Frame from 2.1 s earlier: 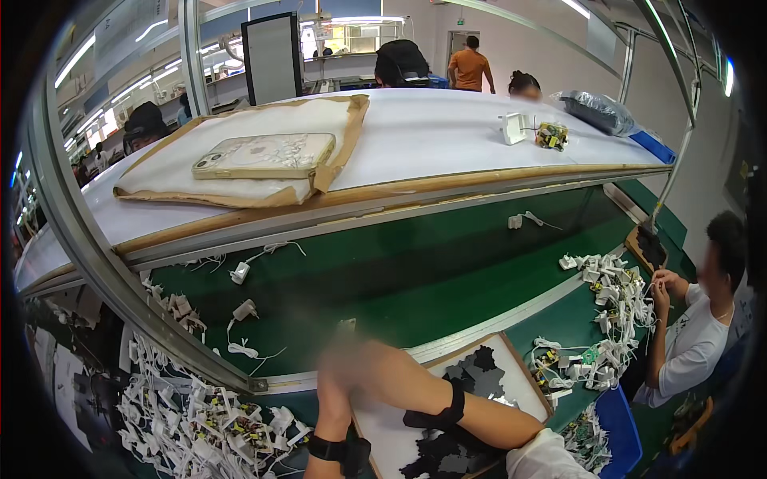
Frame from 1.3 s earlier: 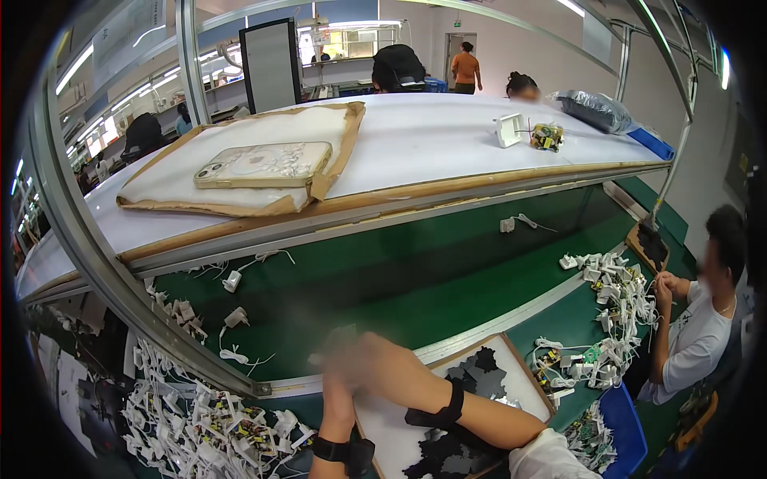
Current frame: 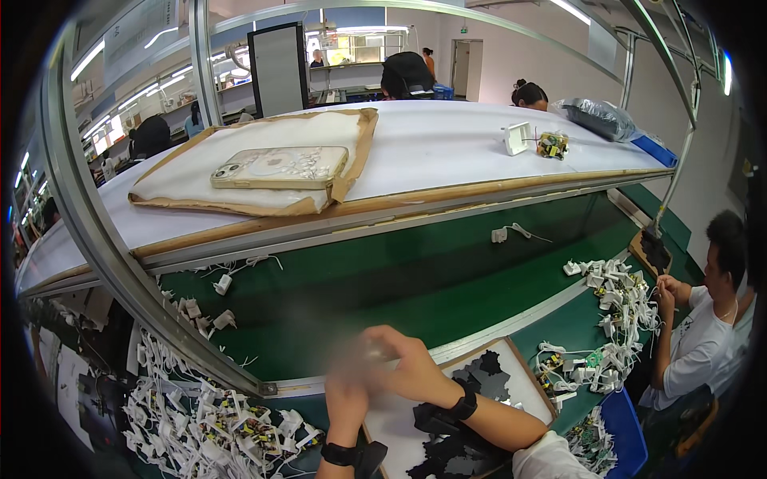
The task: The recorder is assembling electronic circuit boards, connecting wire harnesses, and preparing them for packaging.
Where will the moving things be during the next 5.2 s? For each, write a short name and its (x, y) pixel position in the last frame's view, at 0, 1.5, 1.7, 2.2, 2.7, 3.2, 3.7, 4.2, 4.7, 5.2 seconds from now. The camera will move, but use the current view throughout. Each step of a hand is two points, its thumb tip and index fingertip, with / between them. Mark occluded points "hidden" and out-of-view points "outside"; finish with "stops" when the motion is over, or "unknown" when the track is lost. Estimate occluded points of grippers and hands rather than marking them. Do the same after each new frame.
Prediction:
white charger with exposed circuit board and cable: (374, 352) (355, 377) (355, 380) (352, 381) (359, 382) (362, 383) (370, 382) (369, 386) (370, 389) (358, 388)
left hand: (352, 362)/(357, 356) (337, 360)/(348, 354) (335, 362)/(346, 354) (333, 362)/(344, 352) (337, 357)/(354, 355) (342, 359)/(357, 358) (348, 360)/(363, 356) (352, 362)/(369, 360) (357, 363)/(374, 364) (345, 363)/(361, 361)
right hand: (367, 365)/(360, 333) (366, 378)/(353, 362) (365, 379)/(354, 362) (366, 380)/(354, 363) (373, 380)/(359, 364) (371, 377)/(362, 365) (376, 362)/(371, 354) (378, 370)/(368, 362) (375, 377)/(366, 363) (371, 383)/(359, 363)

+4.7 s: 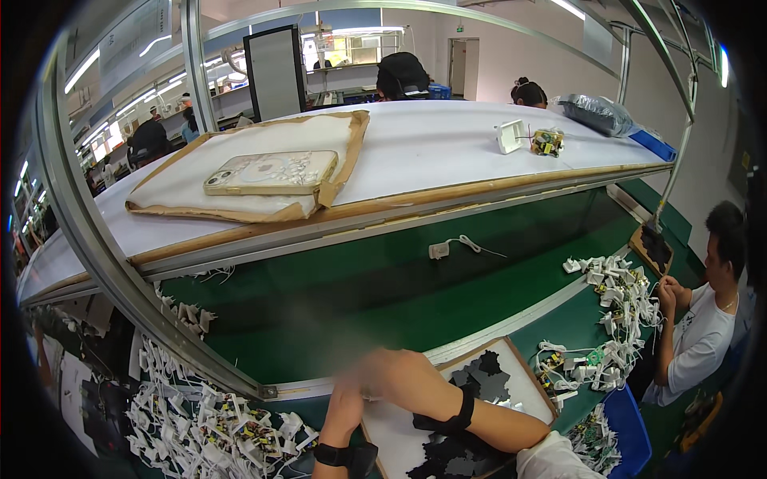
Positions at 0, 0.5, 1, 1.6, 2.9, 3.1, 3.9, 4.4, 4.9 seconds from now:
white charger with exposed circuit board and cable: (369, 390) (358, 390) (367, 388) (370, 389) (361, 386) (363, 387) (367, 373) (367, 373) (370, 361)
left hand: (356, 365)/(373, 365) (344, 365)/(360, 363) (352, 365)/(366, 356) (352, 363)/(368, 358) (338, 360)/(357, 358) (339, 359)/(359, 359) (361, 369)/(361, 360) (363, 368)/(376, 358) (359, 361)/(366, 348)
right hand: (374, 379)/(365, 365) (370, 385)/(357, 365) (368, 375)/(358, 355) (367, 374)/(363, 358) (358, 384)/(353, 365) (360, 382)/(354, 361) (356, 380)/(344, 355) (364, 379)/(358, 362) (367, 372)/(367, 348)

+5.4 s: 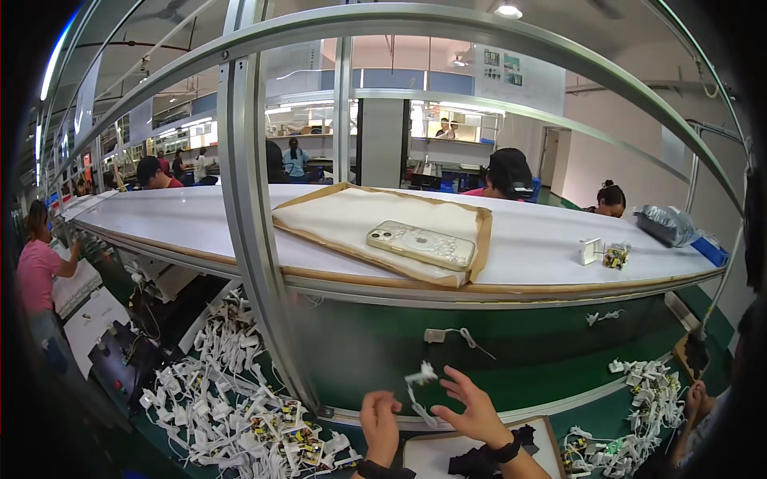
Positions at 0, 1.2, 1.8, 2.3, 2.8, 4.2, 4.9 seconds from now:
left hand: (388, 397)/(392, 397) (394, 404)/(399, 406) (383, 400)/(388, 401) (369, 387)/(376, 390) outside/(388, 476) outside outside
right hand: (435, 408)/(442, 384) outside outside outside outside outside outside

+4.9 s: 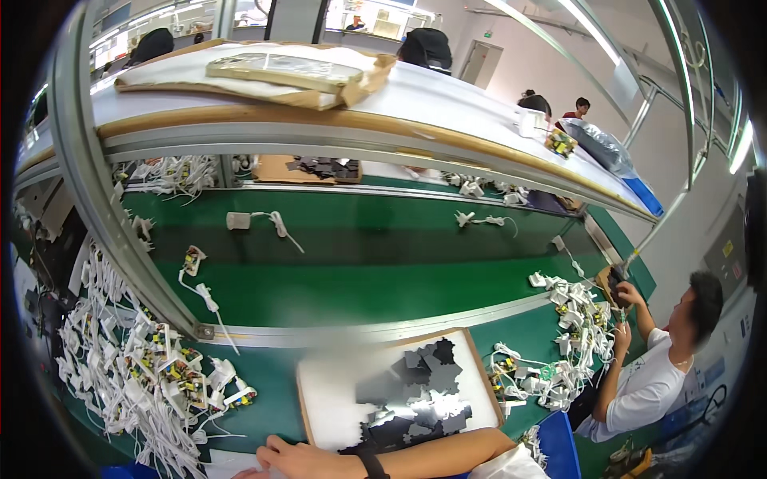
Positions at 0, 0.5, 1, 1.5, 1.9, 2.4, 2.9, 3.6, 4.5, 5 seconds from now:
left hand: outside (337, 400)/(333, 375) (301, 330)/(306, 326) (319, 348)/(321, 339) (328, 350)/(328, 338) (315, 347)/(310, 342) (319, 346)/(315, 339) (331, 349)/(329, 345) (334, 355)/(331, 349) (326, 359)/(322, 353)
right hand: outside/(267, 465) outside/(251, 462) outside/(307, 457) (508, 389)/(517, 386) (543, 348)/(547, 350) (543, 86)/(536, 90) (507, 35)/(498, 30) (395, 354)/(384, 354) (373, 355)/(364, 350) (451, 341)/(449, 332)

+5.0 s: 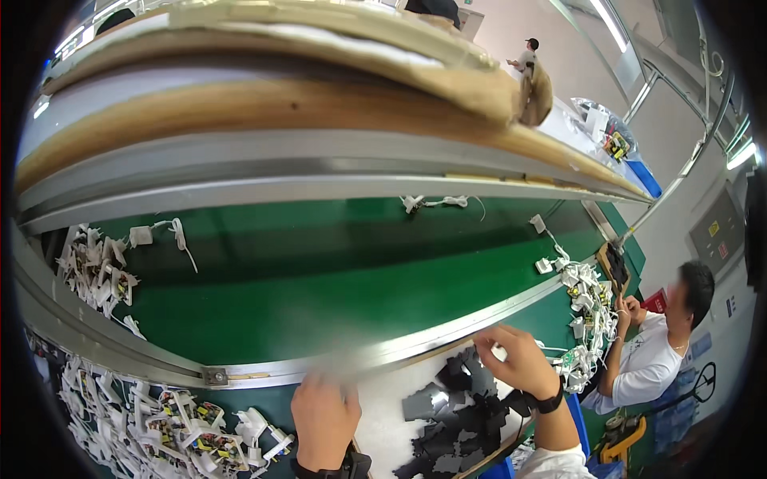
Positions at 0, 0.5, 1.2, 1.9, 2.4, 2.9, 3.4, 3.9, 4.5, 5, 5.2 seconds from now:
smartphone in a clear case: (348, 26) (348, 26) (304, 52) (489, 75) (522, 89) (544, 97) (565, 104) stops
flattened cardboard tray with white foam lining: (306, 46) (306, 46) (306, 46) (306, 46) (306, 46) outside outside outside outside (343, 36) (343, 36)
left hand: (349, 387)/(344, 381) (349, 381)/(341, 376) (348, 378)/(342, 370) (352, 379)/(350, 369) (360, 376)/(351, 373) (356, 376)/(347, 371) (368, 386)/(357, 380) (374, 391)/(359, 382) stops
right hand: (481, 352)/(479, 343) (538, 330)/(542, 321) (336, 78)/(359, 26) (512, 93)/(522, 81) (531, 99)/(538, 82) (470, 21)/outside outside (570, 11)/(581, 7) (578, 70)/(556, 27) (586, 339)/(580, 326) (566, 353)/(568, 337)

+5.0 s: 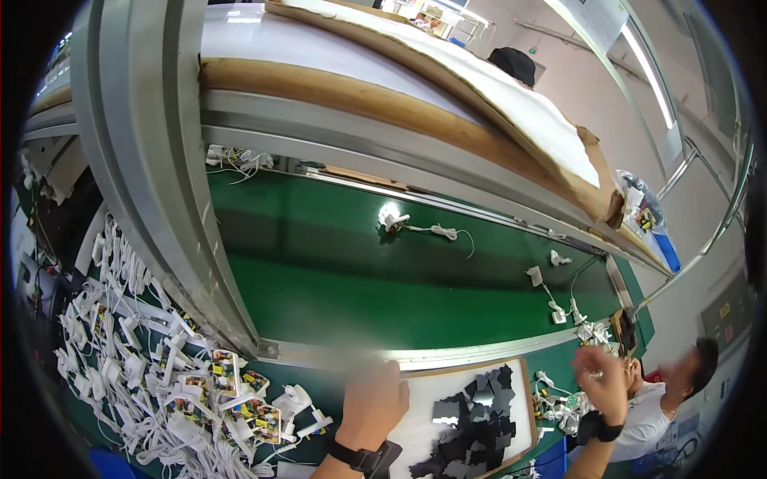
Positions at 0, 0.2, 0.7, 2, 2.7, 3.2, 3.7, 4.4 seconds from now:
green circuit board with white cable and plug: hidden hidden hidden (518, 345) (435, 362) (454, 365) (385, 331) (406, 316)
left hand: (401, 385)/(391, 374) (401, 386)/(389, 375) (399, 385)/(390, 375) (414, 374)/(413, 366) (439, 390)/(431, 365) (431, 393)/(431, 380) (386, 348)/(394, 349) (410, 356)/(411, 336)
right hand: (581, 373)/(579, 361) (560, 391)/(565, 377) (549, 404)/(551, 393) (538, 355)/(542, 350) (439, 374)/(447, 352) (455, 373)/(465, 340) (478, 395)/(482, 371) (456, 400)/(450, 386)

